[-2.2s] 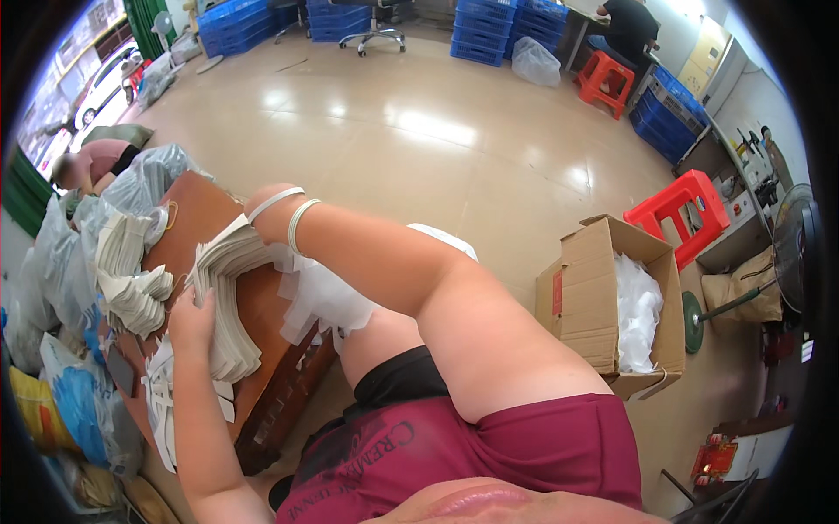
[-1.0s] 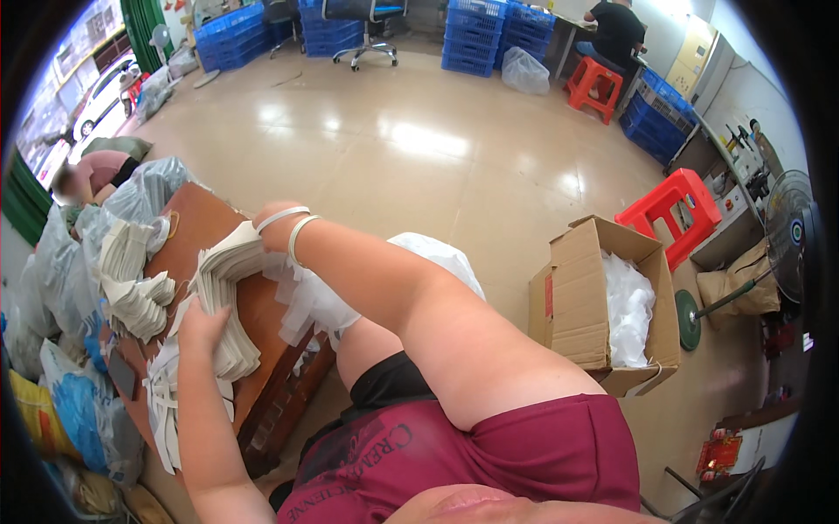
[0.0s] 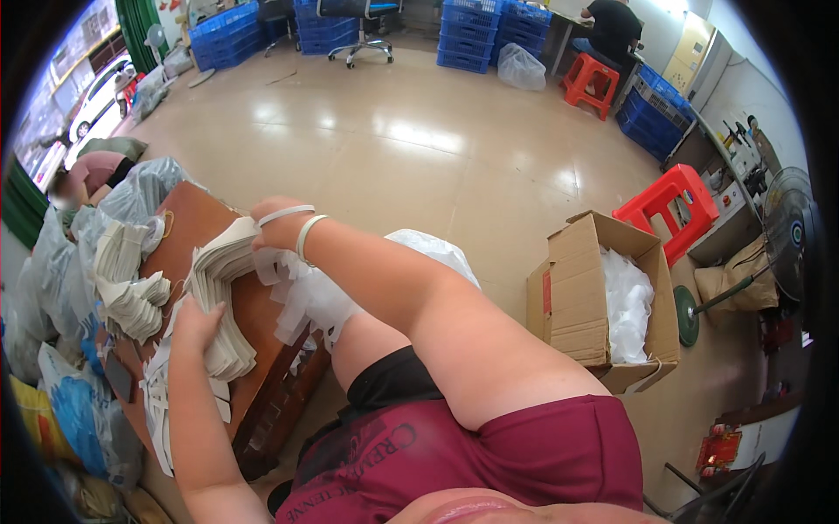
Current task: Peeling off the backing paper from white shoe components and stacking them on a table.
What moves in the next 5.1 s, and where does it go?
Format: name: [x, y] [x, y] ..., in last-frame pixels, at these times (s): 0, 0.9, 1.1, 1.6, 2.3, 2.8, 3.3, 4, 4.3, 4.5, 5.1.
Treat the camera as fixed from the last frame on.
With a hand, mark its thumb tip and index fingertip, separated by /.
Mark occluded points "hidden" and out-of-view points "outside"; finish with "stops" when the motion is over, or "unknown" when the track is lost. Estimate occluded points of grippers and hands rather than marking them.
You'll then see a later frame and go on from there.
bunch of translucent white backing papers: [308, 296] [321, 456] [322, 461] [334, 451] [329, 438] [327, 395] [337, 382] stops
left hand: [218, 309]/[198, 300] [305, 430]/[288, 406] [289, 427]/[296, 417] [292, 427]/[302, 424] [308, 432]/[297, 415] [308, 429]/[299, 415] [256, 463]/[244, 439] unknown
right hand: [261, 250]/[267, 235] [297, 432]/[297, 428] [302, 432]/[301, 430] [306, 425]/[297, 418] [313, 417]/[304, 411] [338, 355]/[339, 353] [345, 351]/[348, 344] [343, 345]/[349, 342] [339, 348]/[346, 342] stops

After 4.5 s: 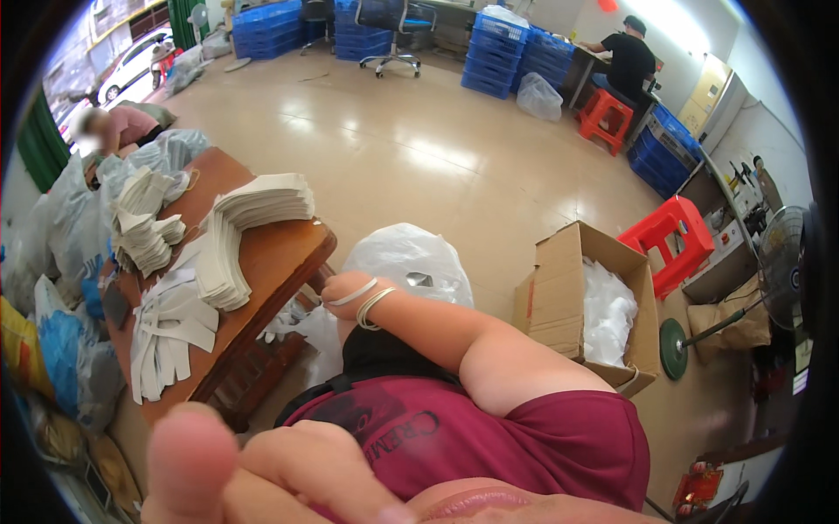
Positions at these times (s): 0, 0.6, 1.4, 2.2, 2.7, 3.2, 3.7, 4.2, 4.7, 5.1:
bunch of translucent white backing papers: [319, 338] [317, 338] [316, 338] [317, 342] [309, 348] [306, 345] [307, 345] [262, 397] [282, 399] [287, 396]
curved white shoe component: hidden hidden hidden hidden [151, 337] [147, 334] [141, 369] [229, 372] [262, 382] [266, 378]
right hand: [326, 305]/[334, 305] [325, 303]/[329, 302] [326, 301]/[334, 301] [340, 300]/[340, 298] [328, 306]/[331, 303] [327, 302]/[330, 300] [327, 302]/[329, 300] [292, 387]/[278, 391] [282, 374]/[258, 375] [285, 374]/[261, 366]

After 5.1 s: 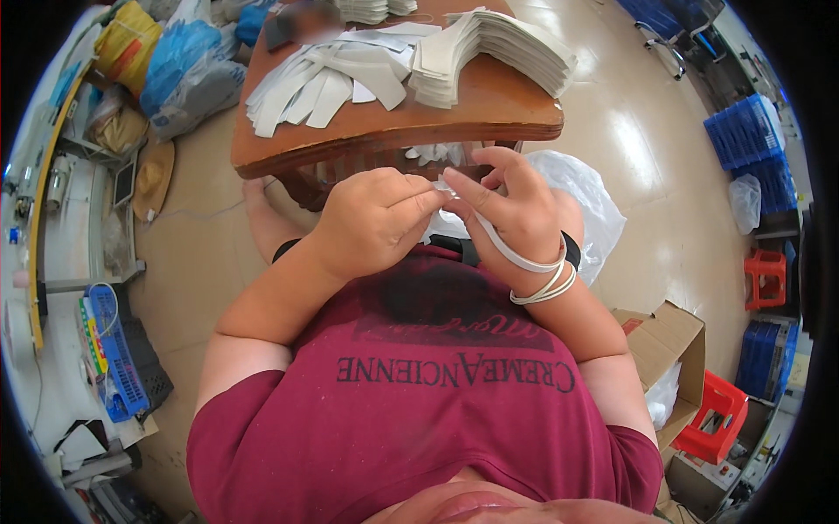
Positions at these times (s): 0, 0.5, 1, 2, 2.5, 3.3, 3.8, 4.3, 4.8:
bunch of translucent white backing papers: [446, 225] [447, 217] [442, 221] [446, 220] [444, 225] [443, 224] [442, 225] [423, 220] [412, 229]
curved white shoe component: [443, 191] [441, 196] [444, 195] [447, 191] [449, 190] [447, 186] [445, 185] [404, 165] [413, 167]
left hand: [426, 209]/[440, 193] [427, 200]/[432, 191] [431, 200]/[432, 188] [432, 194]/[435, 183] [438, 201]/[443, 189] [434, 185]/[437, 181] [433, 186]/[435, 178] [388, 124]/[399, 129] [387, 123]/[404, 127]
right hand: [461, 204]/[452, 177] [463, 199]/[474, 162] [454, 213]/[451, 203] [459, 203]/[463, 192] [461, 196]/[462, 188] [459, 206]/[455, 193] [460, 207]/[458, 198] [463, 218]/[470, 222] [464, 216]/[461, 219]

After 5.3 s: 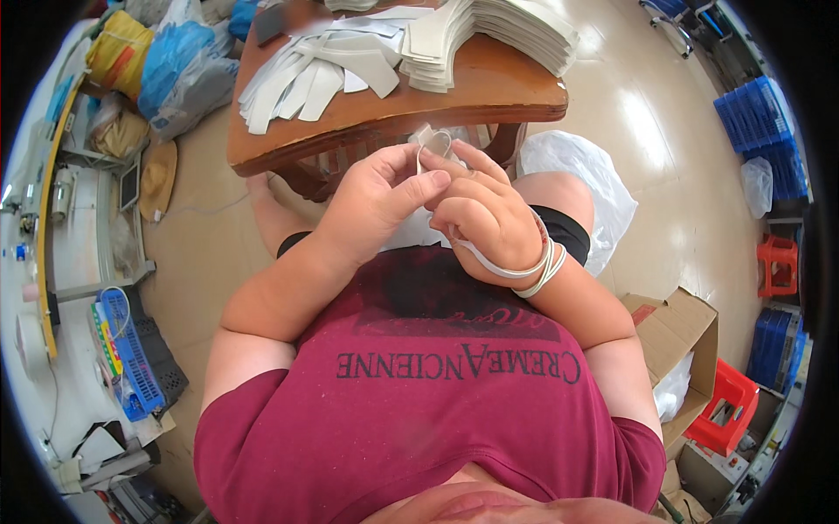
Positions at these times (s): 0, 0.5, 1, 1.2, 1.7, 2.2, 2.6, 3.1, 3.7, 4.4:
bunch of translucent white backing papers: [417, 232] [418, 209] [491, 194] [494, 194] [575, 226] [591, 226] [601, 224] [497, 214] [476, 209] [534, 215]
curved white shoe component: [433, 144] [364, 105] [377, 200] [441, 198] [492, 208] [508, 208] [419, 159] [320, 132] [482, 118] [572, 173]
left hand: [431, 164]/[443, 158] [303, 74]/[321, 83] [223, 41]/[259, 33] [319, 80]/[347, 84] [453, 226]/[481, 201] [459, 217]/[477, 210] [376, 171]/[369, 170] [271, 127]/[313, 73] [411, 104]/[441, 36] [478, 156]/[509, 122]
right hand: [451, 212]/[446, 217] [474, 223]/[466, 225] [538, 193]/[545, 192] [545, 191]/[555, 188] [699, 253]/[697, 238] [739, 271]/[739, 255] [758, 250]/[755, 255] [526, 181]/[535, 186] [512, 122]/[540, 145] [624, 170]/[650, 196]

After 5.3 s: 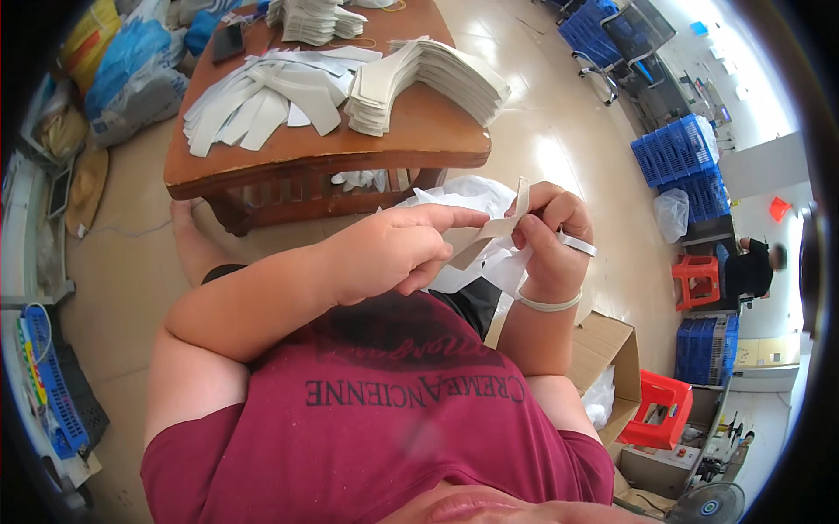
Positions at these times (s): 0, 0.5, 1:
curved white shoe component: [496, 227] [484, 208] [473, 205]
left hand: [439, 251]/[481, 227] [441, 238]/[482, 203] [437, 214]/[471, 175]
right hand: [521, 221]/[548, 234] [500, 215]/[530, 227] [484, 213]/[515, 224]

